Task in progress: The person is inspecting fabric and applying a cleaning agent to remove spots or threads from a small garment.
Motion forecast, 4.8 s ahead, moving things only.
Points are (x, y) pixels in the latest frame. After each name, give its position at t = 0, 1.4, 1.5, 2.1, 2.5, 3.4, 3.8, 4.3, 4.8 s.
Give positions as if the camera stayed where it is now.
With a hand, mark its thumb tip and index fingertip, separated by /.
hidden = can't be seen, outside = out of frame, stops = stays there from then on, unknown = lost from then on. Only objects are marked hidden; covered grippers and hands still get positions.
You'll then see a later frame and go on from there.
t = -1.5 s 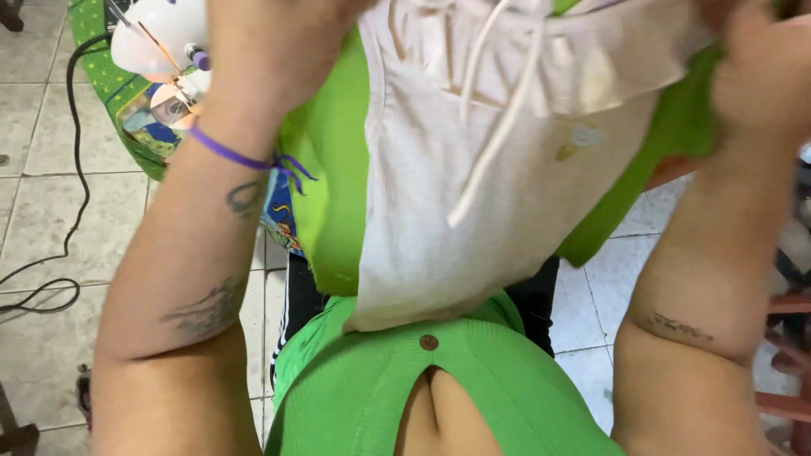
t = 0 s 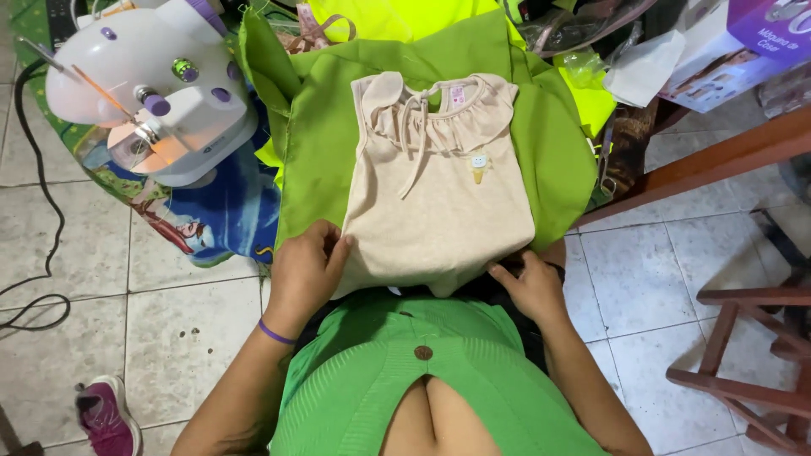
cream ruffled baby top: (437, 190) (413, 205) (413, 204) (414, 194) (401, 185) (393, 192) stops
large olive-green fabric panel: (539, 158) (539, 158) (539, 158) (539, 158) (539, 158) (539, 158) (539, 158) (509, 177) (511, 169)
left hand: (349, 239)/(338, 244) (331, 203)/(324, 201) (335, 203)/(327, 199) (350, 111)/(352, 119) (330, 95)/(322, 94) (295, 253)/(286, 250) (298, 260)/(289, 255) (287, 255)/(277, 247) (289, 239)/(264, 222)
right hand: (490, 264)/(516, 262) (495, 231)/(510, 210) (493, 220)/(515, 195) (471, 114)/(477, 102) (460, 110)/(472, 97) (495, 260)/(499, 261) (486, 268)/(484, 267) (483, 259)/(481, 265) (543, 233)/(566, 242)

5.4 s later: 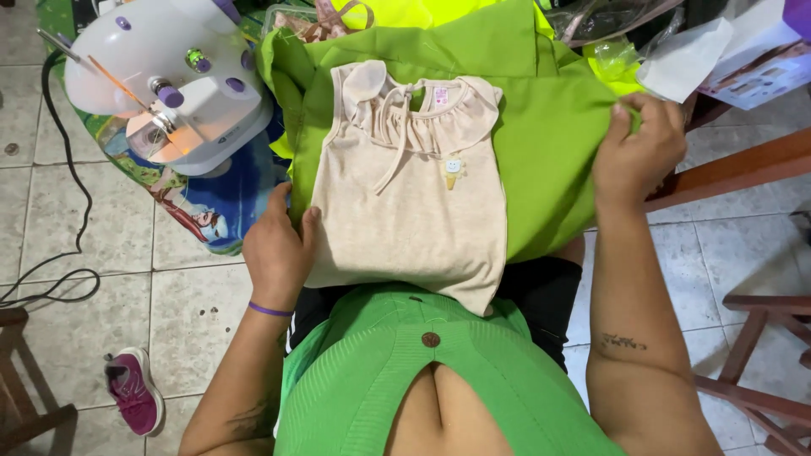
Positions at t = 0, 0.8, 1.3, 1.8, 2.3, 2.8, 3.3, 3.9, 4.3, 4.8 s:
cream ruffled baby top: (408, 190) (429, 181) (430, 191) (427, 187) (425, 193) (423, 192) (417, 185) (406, 177) (381, 169) (381, 169)
large olive-green fabric panel: (532, 158) (542, 142) stops
olive-green fabric offcut: (405, 44) (405, 44) (405, 44) (405, 44) (405, 44) (405, 44) (405, 44) (405, 44) (357, 55) (338, 93)
left hand: (310, 210)/(287, 186) (335, 233)/(323, 220) (340, 240)/(333, 245) (340, 264)/(328, 253) (321, 258)/(316, 252) (315, 255)/(311, 248) (406, 220)/(401, 179) (419, 232)/(406, 175) stops
right hand: (625, 105)/(626, 101) (534, 223)/(547, 211) (522, 246)/(527, 250) (518, 260)/(534, 257) (510, 279)/(516, 271) (503, 287)/(504, 280) (449, 186)/(452, 181) (356, 92)/(359, 82) (357, 56)/(383, 21) (388, 125)/(386, 125)

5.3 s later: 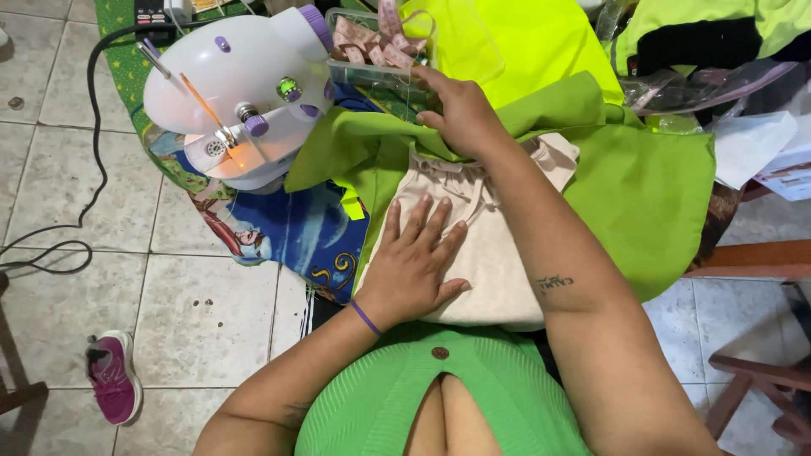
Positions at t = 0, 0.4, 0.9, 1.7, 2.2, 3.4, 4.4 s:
olive-green fabric offcut: (399, 137) (399, 137) (419, 197) (429, 184) (415, 180) (412, 141) (415, 171)
neon yellow fabric scrap: (351, 203) (351, 203) (390, 142) (486, 72) (508, 60) stops
small metal bobbin: hidden (404, 126) (404, 126) (404, 126) (404, 126) hidden (415, 59)
right hand: (422, 118)/(419, 71) (412, 145)/(429, 90) (418, 146)/(430, 146) (511, 38)/(524, 38) (435, 168)/(433, 160) (445, 140)/(436, 143) (419, 68)/(417, 55)

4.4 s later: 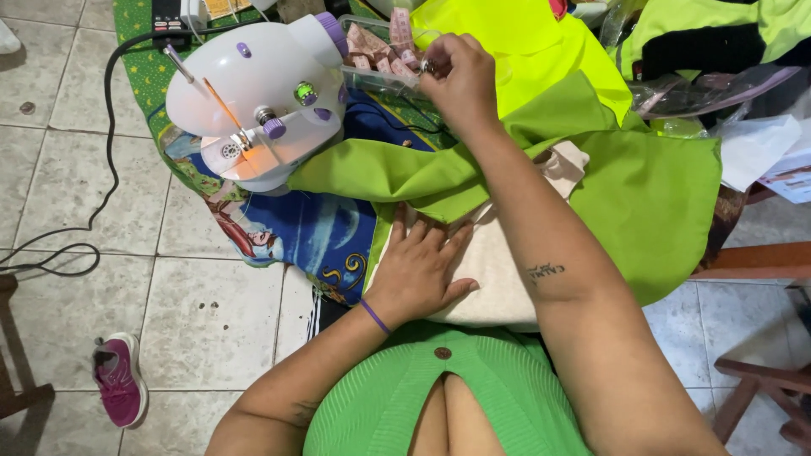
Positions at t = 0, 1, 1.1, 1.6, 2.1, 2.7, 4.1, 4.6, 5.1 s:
olive-green fabric offcut: (424, 175) (451, 131) (451, 134) (474, 127) (485, 116) (514, 25) (465, 24) stops
left hand: (477, 283)/(470, 224) (479, 285)/(470, 224) (474, 284)/(470, 225) (442, 159)/(441, 158) (467, 93)/(463, 98) (501, 40)/(510, 20) (434, 152)/(436, 143) (430, 146)/(433, 138) (428, 139)/(426, 130)
right hand: (428, 75)/(427, 62) (501, 123)/(499, 118) (541, 140)/(543, 137) (569, 150)/(586, 145) (560, 156)/(568, 142) (556, 160)/(564, 159) (579, 144)/(584, 150) (578, 154)/(565, 143) (578, 157)/(588, 156)

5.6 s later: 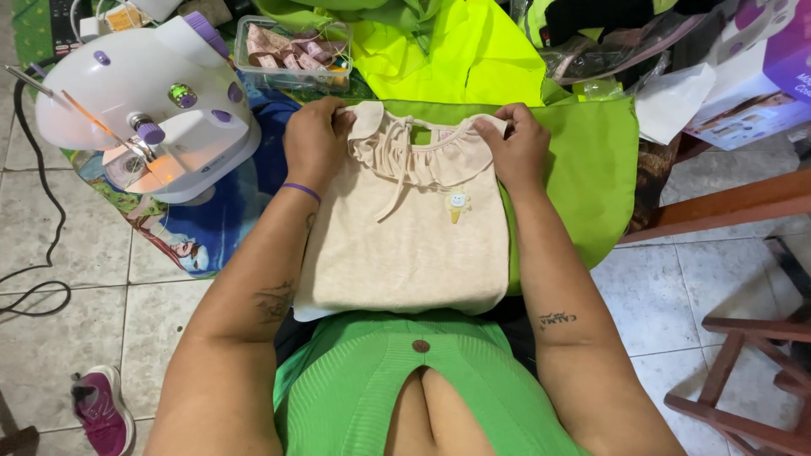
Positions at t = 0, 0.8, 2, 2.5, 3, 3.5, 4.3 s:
cream ruffled baby top: (408, 215) (408, 215) (405, 223) (405, 223) (401, 226) (397, 225) (395, 231)
left hand: (349, 113)/(343, 108) (341, 113)/(336, 108) (425, 202)/(404, 135) (357, 196)/(340, 156) (338, 208)/(321, 206) (326, 200)/(315, 188) (316, 244)/(307, 237)
right hand: (477, 125)/(497, 121) (479, 122)/(494, 109) (405, 187)/(421, 131) (403, 186)/(414, 123) (365, 190)/(393, 132) stops

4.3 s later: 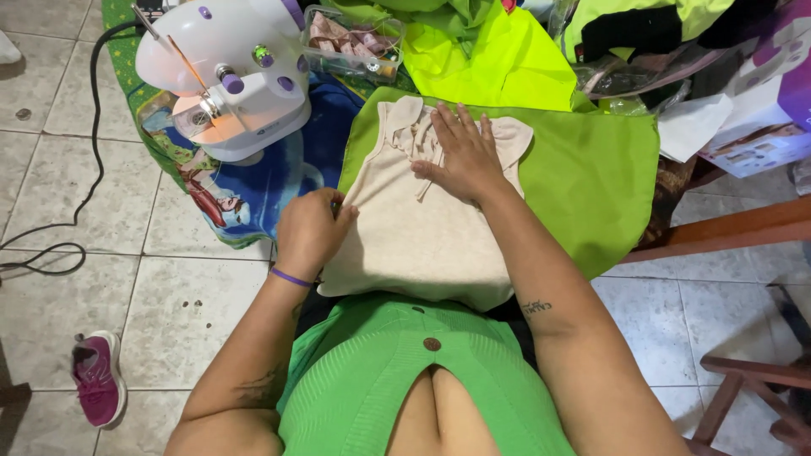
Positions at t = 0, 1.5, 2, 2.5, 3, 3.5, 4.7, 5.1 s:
cream ruffled baby top: (424, 209) (441, 202) stops
large olive-green fabric panel: (551, 180) (551, 180) (551, 180) (551, 180) (551, 180) (551, 180) (517, 192) (538, 197)
left hand: (351, 211)/(342, 205) (430, 230)/(387, 167) (504, 271)/(500, 197) (509, 261)/(501, 198) (512, 201)/(527, 177) (520, 192)/(516, 185) (521, 208)/(529, 163) (536, 222)/(536, 166)
right hand: (405, 165)/(434, 117) (492, 243)/(505, 223) (500, 283)/(499, 287) (504, 293)/(506, 300) (502, 286)/(509, 295) (504, 295)/(506, 302) (557, 263)/(553, 249) (626, 250)/(634, 229)

